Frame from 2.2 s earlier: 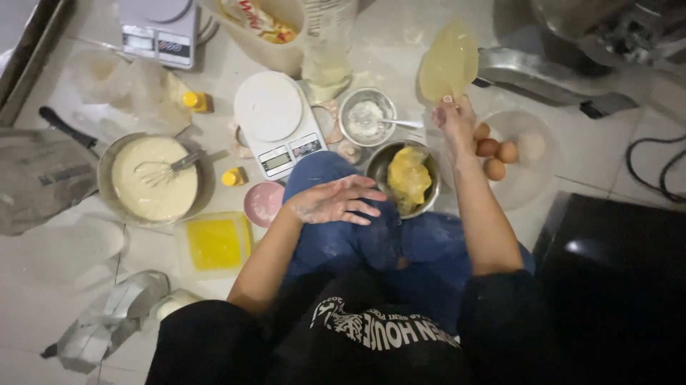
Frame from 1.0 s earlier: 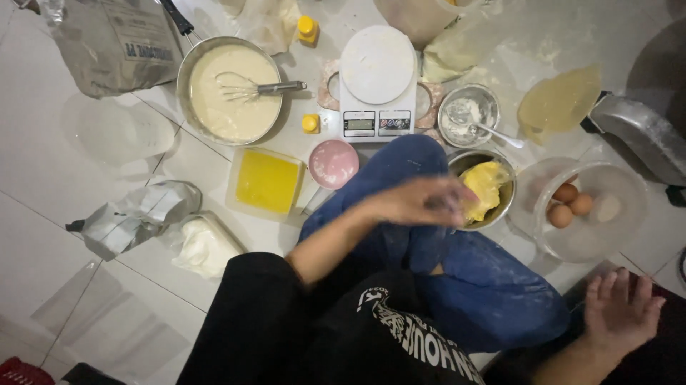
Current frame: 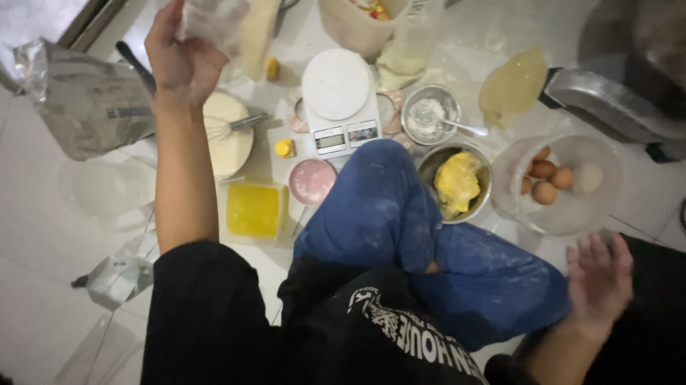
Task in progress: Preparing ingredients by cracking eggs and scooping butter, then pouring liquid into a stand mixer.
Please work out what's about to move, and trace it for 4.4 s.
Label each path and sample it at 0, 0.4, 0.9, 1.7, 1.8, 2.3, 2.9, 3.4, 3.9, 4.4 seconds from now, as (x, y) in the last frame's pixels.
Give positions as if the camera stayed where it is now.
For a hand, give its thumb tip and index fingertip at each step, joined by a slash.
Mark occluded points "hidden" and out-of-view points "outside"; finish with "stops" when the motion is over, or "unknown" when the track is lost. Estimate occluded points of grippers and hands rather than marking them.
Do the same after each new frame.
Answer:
clear plastic bag of cream-colored powder: (236, 30) (431, 155) (474, 164) (460, 173) (455, 176) (473, 169) (515, 181) (411, 182) (470, 184) (525, 184)
left hand: (182, 4)/outside (384, 100)/(436, 102) (449, 152)/(459, 150) (472, 177)/(465, 156) (471, 181)/(463, 171) (464, 192)/(464, 171) (463, 173)/(474, 157) (429, 128)/(462, 145) (480, 164)/(482, 159) (490, 172)/(538, 166)
right hand: (624, 262)/(616, 239) (476, 218)/(485, 182) (459, 201)/(458, 199) (470, 203)/(477, 191) (462, 205)/(473, 194) (483, 199)/(487, 194) (525, 187)/(513, 179) (423, 246)/(496, 198) (485, 216)/(504, 186) (541, 195)/(523, 185)

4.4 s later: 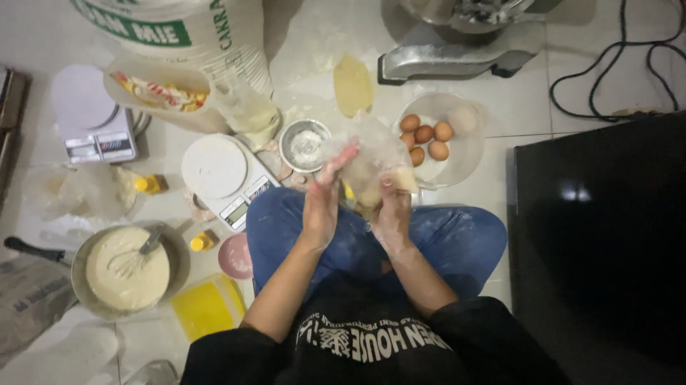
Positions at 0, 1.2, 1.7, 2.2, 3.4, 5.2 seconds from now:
clear plastic bag of cream-colored powder: (375, 166) outside hidden hidden outside hidden
left hand: (309, 184)/(358, 153) (281, 161)/(321, 150) (276, 161)/(320, 150) (282, 161)/(321, 151) (300, 160)/(329, 153) unknown
right hand: (390, 168)/(380, 166) outside unknown

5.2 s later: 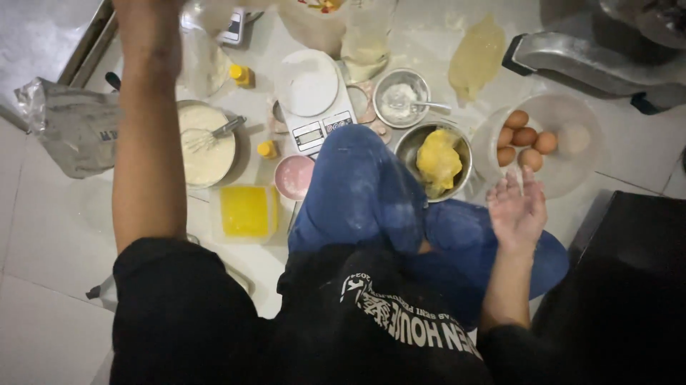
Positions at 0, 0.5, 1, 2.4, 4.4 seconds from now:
yellow translucent measuring jug: (477, 58) (477, 58) (477, 58) outside hidden
right hand: (539, 186)/(528, 169) (527, 185)/(520, 174) (492, 173)/(486, 160) outside unknown

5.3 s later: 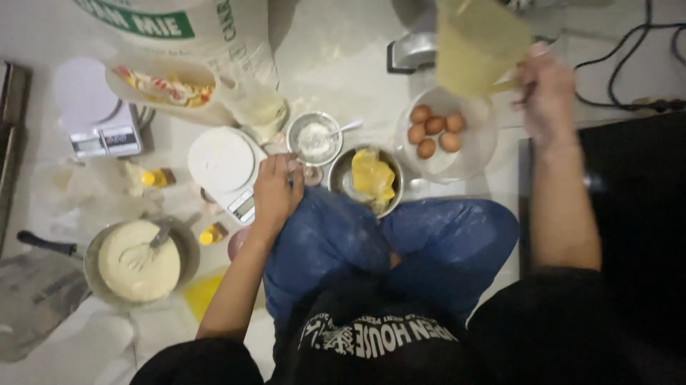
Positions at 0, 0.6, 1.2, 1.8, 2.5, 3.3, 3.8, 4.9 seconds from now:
yellow translucent measuring jug: (480, 45) (356, 72) (354, 83) stops
steel bowl of butter: (366, 181) (366, 181) (366, 181) (365, 179) (371, 168) (312, 233) (120, 338) (125, 346)
left hand: (299, 169)/(296, 157) (299, 169)/(295, 159) (300, 169)/(296, 158) (301, 169)/(296, 160) (298, 168)/(295, 162) (280, 269)/(281, 252) (140, 371)/(145, 376) (139, 372)/(141, 373)
right hand: (535, 54)/(528, 73) (367, 95)/(363, 104) (402, 137)/(401, 136) (402, 182)/(404, 184) (399, 183)/(412, 173) (375, 243)/(378, 227) (348, 242)/(350, 232) (343, 241)/(346, 233)

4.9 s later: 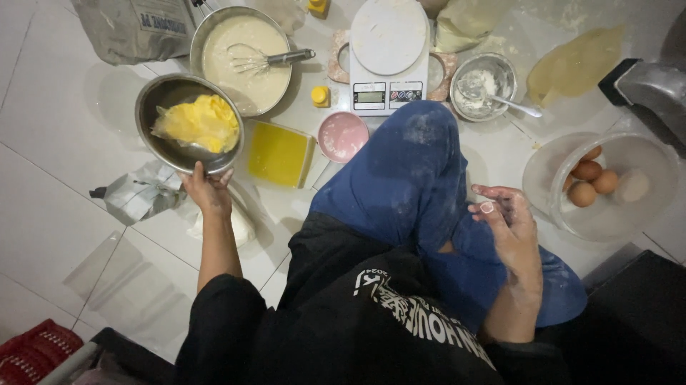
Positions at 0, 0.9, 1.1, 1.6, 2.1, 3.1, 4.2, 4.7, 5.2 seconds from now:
steel bowl of butter: (190, 125) (196, 142) (197, 145) (197, 150) (204, 147) (203, 142) (210, 148) stops
left hand: (193, 157)/(191, 159) (197, 173)/(191, 173) (198, 175)/(194, 173) (195, 181)/(193, 181) (199, 176)/(193, 177) (218, 163)/(235, 176) (338, 123)/(323, 112) (385, 130)/(372, 116) (309, 125)/(293, 114)
right hand: (485, 201)/(486, 195) (480, 197)/(481, 192) (480, 196)/(481, 192) (484, 197)/(485, 194) (481, 196)/(482, 191) (482, 195)/(482, 190) (564, 209)/(602, 203) (535, 202)/(586, 187) (544, 200)/(588, 186)

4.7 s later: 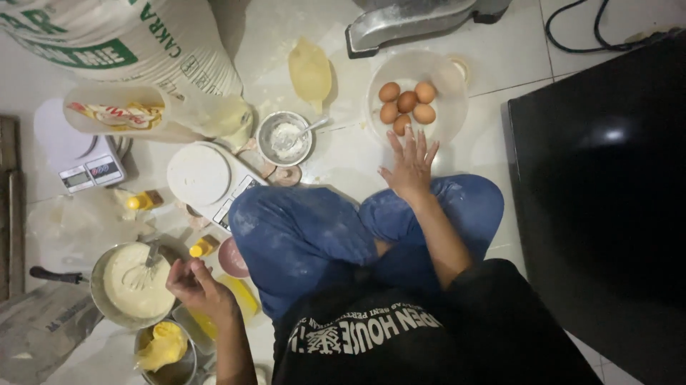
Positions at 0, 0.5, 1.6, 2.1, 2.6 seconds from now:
left hand: (192, 265)/(180, 265) (157, 306)/(141, 310) (140, 329)/(129, 329) (146, 323)/(136, 322) (149, 334)/(138, 332)
right hand: (381, 170)/(390, 133) (385, 163)/(387, 133) (386, 163)/(392, 138) (389, 162)/(392, 139) (392, 162)/(399, 142)

